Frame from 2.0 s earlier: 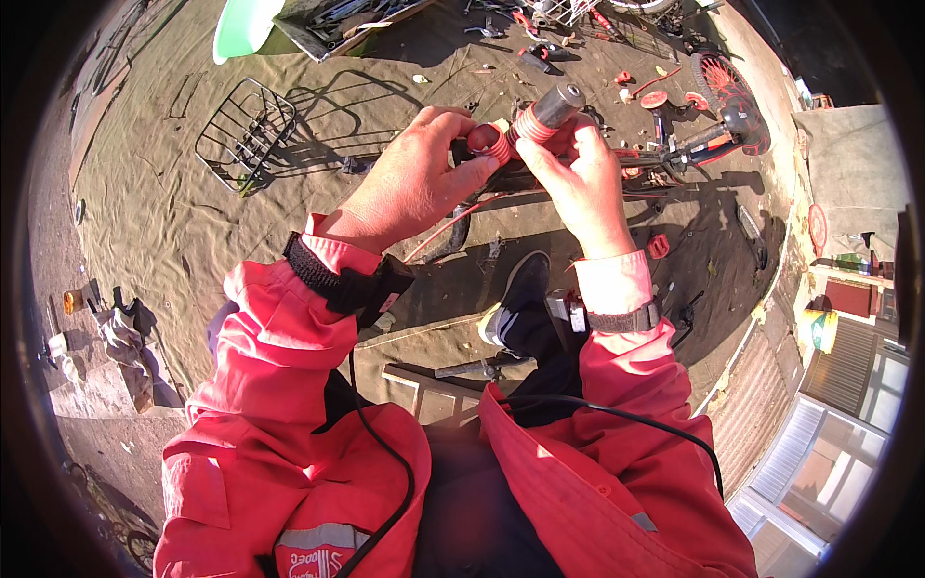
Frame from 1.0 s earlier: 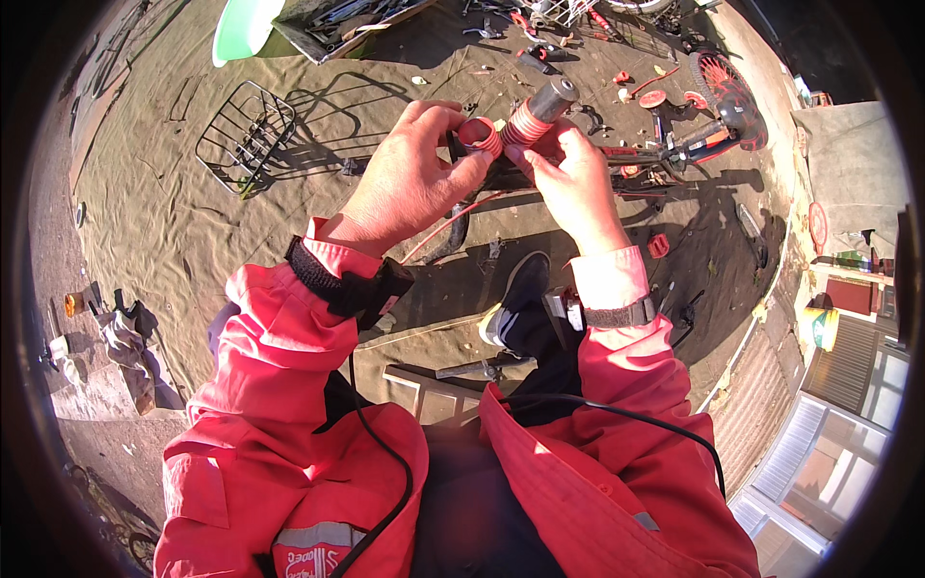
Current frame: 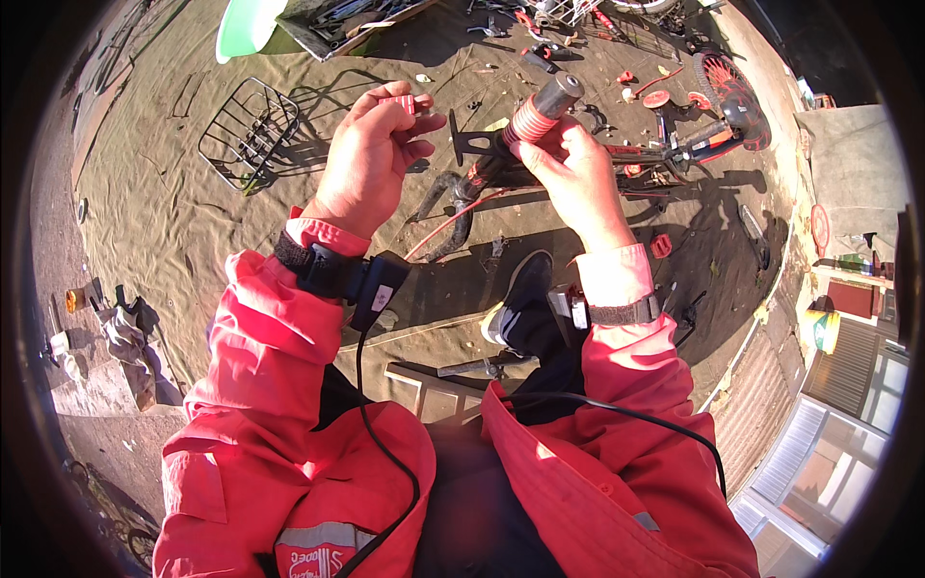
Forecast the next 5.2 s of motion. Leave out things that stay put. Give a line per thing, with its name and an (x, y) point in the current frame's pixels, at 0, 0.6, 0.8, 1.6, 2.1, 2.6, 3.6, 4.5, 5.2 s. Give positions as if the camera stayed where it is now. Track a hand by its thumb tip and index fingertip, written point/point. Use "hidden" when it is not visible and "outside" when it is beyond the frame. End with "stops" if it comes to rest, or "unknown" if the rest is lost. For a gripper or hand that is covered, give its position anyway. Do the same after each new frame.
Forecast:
red ribbed headset spacer: (406, 105) (433, 138) (432, 141) (425, 136) (425, 136) (424, 136) (513, 82) (482, 80) (471, 117)
left hand: (404, 102)/(413, 91) (481, 154)/(451, 115) (474, 171)/(449, 113) (469, 169)/(445, 109) (470, 167)/(444, 108) (469, 169)/(444, 110) (516, 111)/(507, 66) (495, 105)/(482, 65) (481, 137)/(473, 99)
right hand: (517, 146)/(528, 122) (515, 144)/(525, 119) (514, 142)/(524, 122) (523, 149)/(529, 125) (535, 151)/(539, 126) (531, 129)/(539, 101) (518, 127)/(524, 96) (520, 127)/(526, 97) (539, 111)/(542, 93)

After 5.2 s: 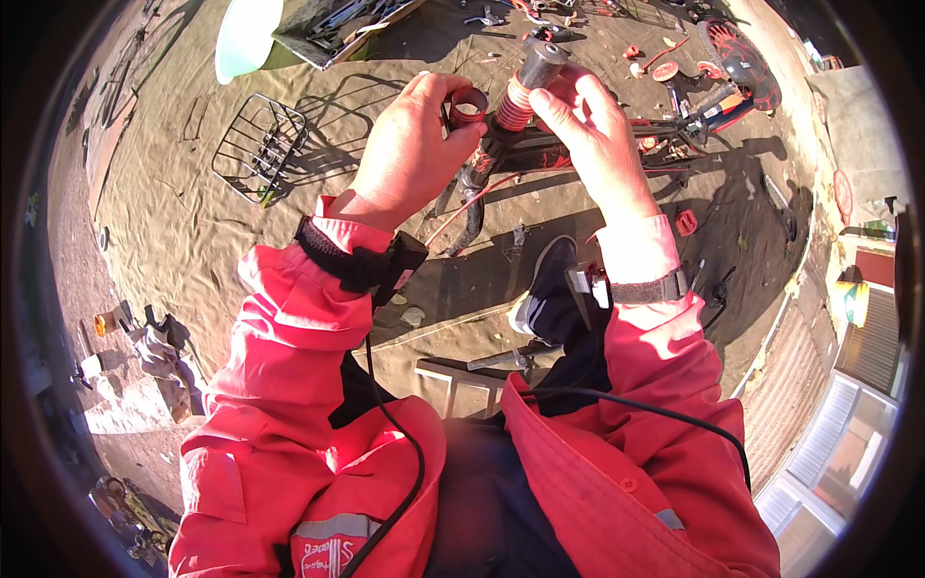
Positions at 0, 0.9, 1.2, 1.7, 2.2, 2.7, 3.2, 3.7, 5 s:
red ribbed headset spacer: (467, 107) (468, 106) (468, 107) (468, 108) (467, 108) (468, 107) (467, 107) (463, 76) (564, 16)
black and red bicycle frame with fork: (642, 140) (565, 144) (564, 144) (564, 144) (566, 144) (567, 143) (567, 142) (567, 142) (661, 144)
left hand: (479, 126)/(466, 89) (478, 127)/(467, 87) (479, 128)/(468, 88) (480, 128)/(469, 88) (478, 127)/(467, 88) (477, 128)/(466, 88) (478, 126)/(465, 93) (480, 99)/(458, 57) (571, 32)/outside
right hand: (533, 92)/(535, 74) (548, 48)/(545, 34) (553, 48)/(548, 31) (555, 44)/(550, 29) (556, 43)/(552, 29) (557, 44)/(551, 29) (553, 45)/(548, 29) (551, 46)/(548, 26) (546, 43)/(563, 12)

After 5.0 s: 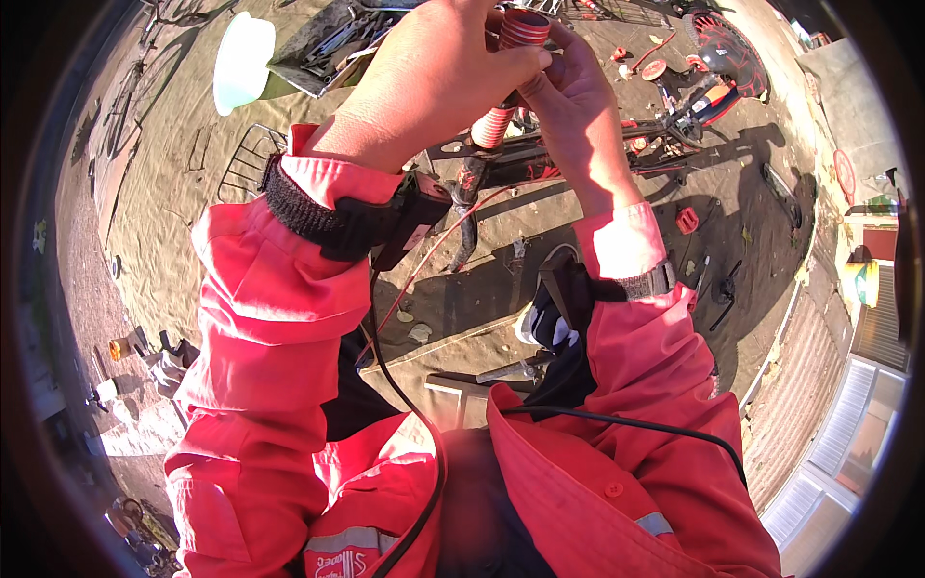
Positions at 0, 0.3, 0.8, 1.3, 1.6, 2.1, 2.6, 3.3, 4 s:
red ribbed headset spacer: (523, 30) (521, 35) (522, 39) (505, 85) (504, 85) (502, 97) (504, 98) stops
black and red bicycle frame with fork: (636, 144) (638, 147) (637, 146) (638, 144) (637, 144) (633, 142) (536, 154) (522, 144) (513, 129)
left hand: (529, 46)/(504, 5) (505, 118)/(484, 84) (514, 108)/(494, 90) (516, 107)/(489, 76) (515, 109)/(485, 70) (462, 105)/(433, 61) (343, 123)/(326, 108) (357, 141)/(347, 127) (358, 143)/(348, 130)
right hand: (510, 60)/(528, 25) (502, 62)/(527, 24) (509, 60)/(523, 26) (509, 64)/(509, 47) (506, 71)/(506, 53) (508, 73)/(507, 57) (514, 77)/(507, 65) (521, 84)/(512, 62) (522, 92)/(514, 60)

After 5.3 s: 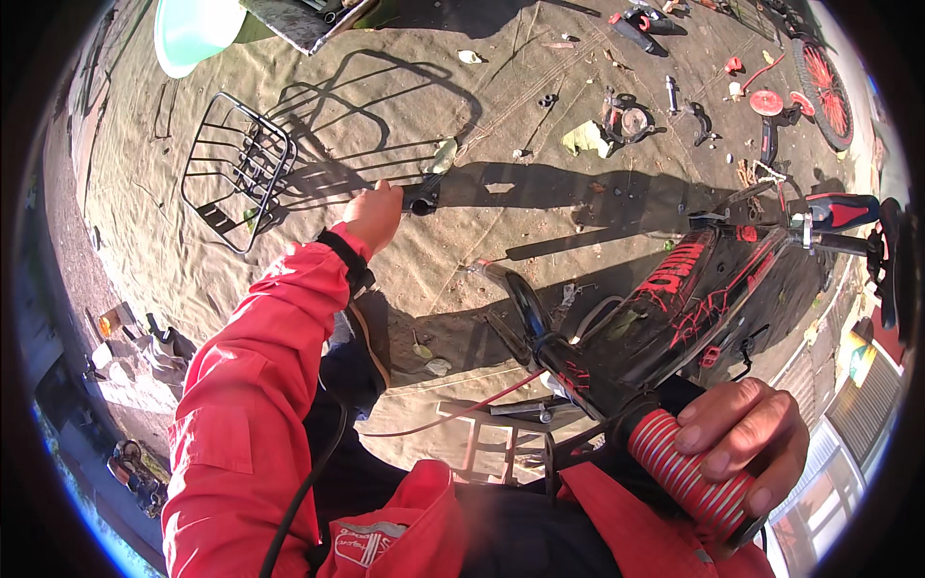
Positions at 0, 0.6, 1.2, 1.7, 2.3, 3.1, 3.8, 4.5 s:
red ribbed headset spacer: (711, 488) (709, 461) (700, 403) (697, 383) (704, 389) (705, 384) (700, 363) (705, 389)
black and red bicycle frame with fork: (679, 303) (729, 408) (794, 424) (793, 419) (796, 427) (800, 426) (800, 412) (795, 429)
black handlebar stem: (415, 197) (403, 205) (528, 504) (622, 508) (571, 512) (554, 481) (604, 481) (644, 514)
left hand: (381, 214)/(389, 197) (390, 246)/(378, 202) (471, 516)/(424, 378) (509, 566)/(523, 392) (296, 533)/(495, 338) (482, 537)/(415, 327) (506, 520)/(476, 383) (527, 545)/(525, 426)
right hand: (694, 552)/(745, 513) (719, 512)/(755, 384) (714, 416)/(748, 328) (721, 396)/(743, 307) (738, 417)/(739, 299) (742, 415)/(743, 291) (730, 383)/(742, 280) (731, 398)/(763, 330)

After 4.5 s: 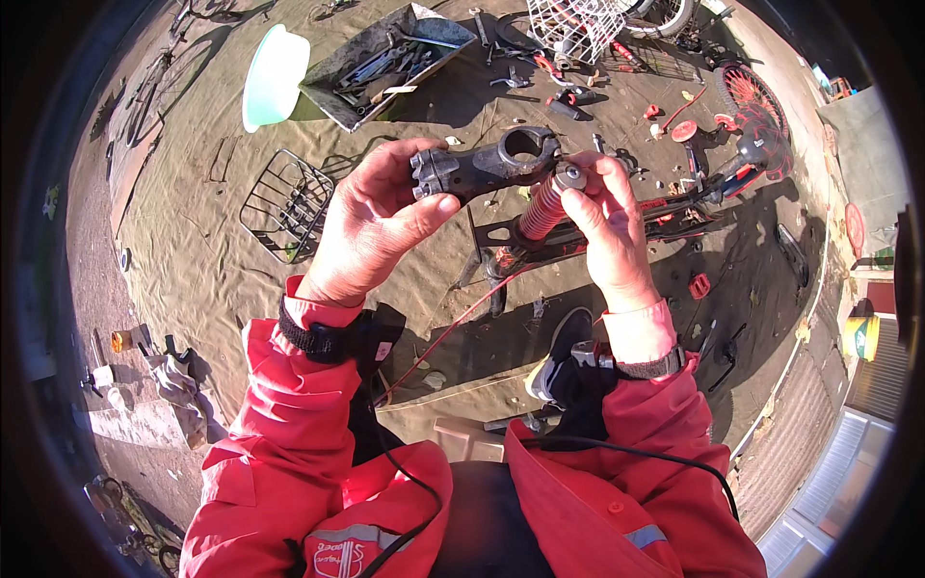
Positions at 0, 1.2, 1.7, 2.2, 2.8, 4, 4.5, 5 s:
black and red bicycle frame with fork: (655, 221) (655, 222) (662, 224) (671, 223) (674, 221) (600, 234) stops
black handlebar stem: (483, 166) (425, 126) (501, 159) (505, 162) (507, 165) (512, 171) (516, 178) (527, 189)
left hand: (452, 205)/(441, 148) (384, 129)/(389, 107) (491, 169)/(472, 144) (508, 173)/(476, 148) (515, 182)/(482, 157) (528, 196)/(496, 151) (533, 204)/(511, 166) (564, 237)/(530, 174)
right hand: (564, 193)/(566, 162) (554, 198)/(564, 162) (563, 193)/(563, 162) (566, 189)/(567, 167) (570, 193)/(567, 170) (599, 163)/(597, 137) (601, 162)/(601, 135) (599, 167)/(604, 134)

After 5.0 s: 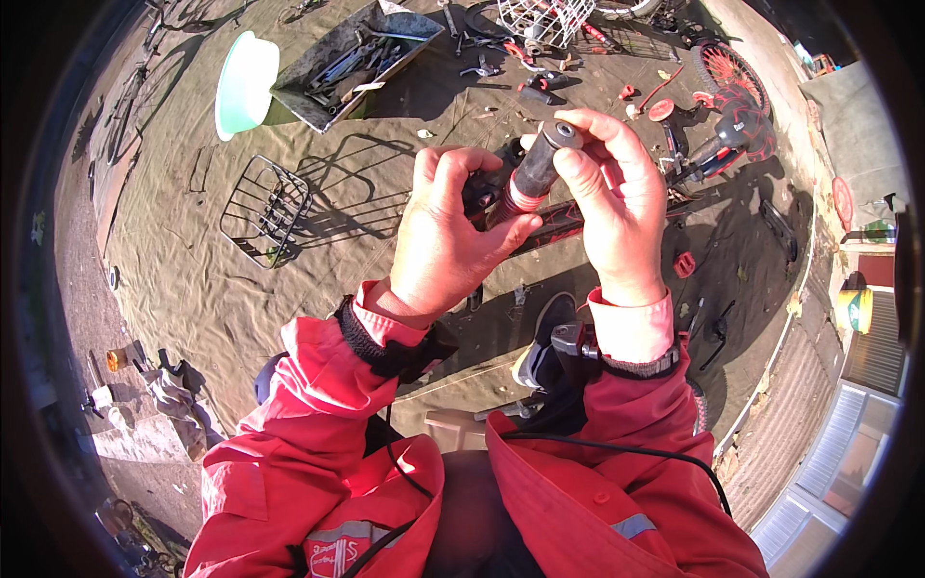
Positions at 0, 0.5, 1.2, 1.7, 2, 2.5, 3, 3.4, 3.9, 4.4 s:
black and red bicycle frame with fork: (567, 221) (571, 223) (651, 199) (654, 206) (653, 211) stops
black handlebar stem: (487, 179) (496, 181) (501, 181) (434, 134) (483, 87) (521, 100) (523, 108) (521, 119) (507, 138) (490, 136)
left hand: (529, 225)/(489, 164) (544, 213)/(513, 159) (543, 212)/(521, 155) (437, 163)/(414, 110) (464, 91)/(422, 33) (515, 112)/(470, 47) (528, 127)/(472, 52) (518, 154)/(478, 68) (500, 175)/(466, 93) (520, 223)/(492, 143)
right hand: (554, 152)/(560, 118) (556, 154)/(560, 120) (533, 189)/(540, 157) (539, 179)/(541, 146) (543, 179)/(527, 153) (537, 180)/(524, 155) (534, 177)/(522, 157) (534, 177)/(524, 160) (530, 176)/(547, 117) (529, 174)/(548, 126)

